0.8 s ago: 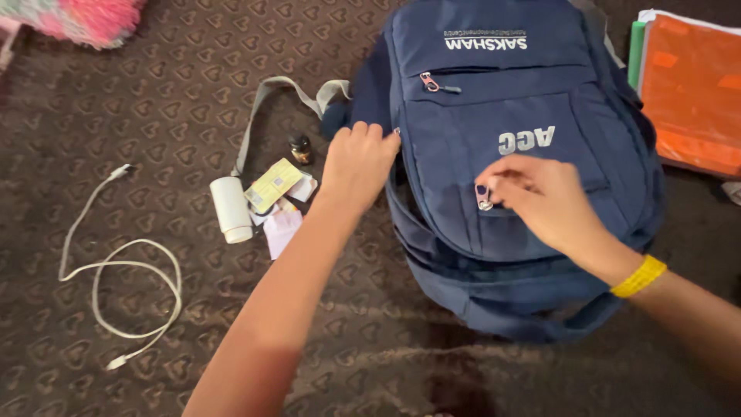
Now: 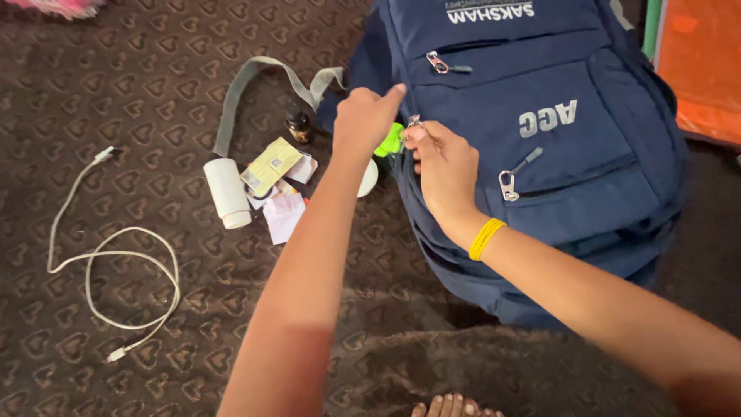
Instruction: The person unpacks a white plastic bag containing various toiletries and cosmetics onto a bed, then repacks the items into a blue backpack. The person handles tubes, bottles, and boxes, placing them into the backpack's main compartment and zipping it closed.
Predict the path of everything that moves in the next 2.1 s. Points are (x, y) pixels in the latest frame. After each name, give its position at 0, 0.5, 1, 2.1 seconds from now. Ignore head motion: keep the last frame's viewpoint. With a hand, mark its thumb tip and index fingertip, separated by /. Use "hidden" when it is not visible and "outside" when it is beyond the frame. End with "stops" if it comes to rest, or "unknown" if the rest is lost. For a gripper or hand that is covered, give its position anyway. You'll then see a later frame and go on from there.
blue backpack: (535, 133) (536, 134) (526, 118) (520, 151)
green toy keychain: (391, 139) (452, 243) (674, 330) (674, 155)
left hand: (402, 87)/(384, 110) (416, 103)/(404, 112) (402, 64)/(384, 82) (532, 212)/(543, 195)
right hand: (420, 129)/(406, 141) (443, 176)/(442, 194) (617, 254)/(623, 274) (671, 100)/(656, 105)

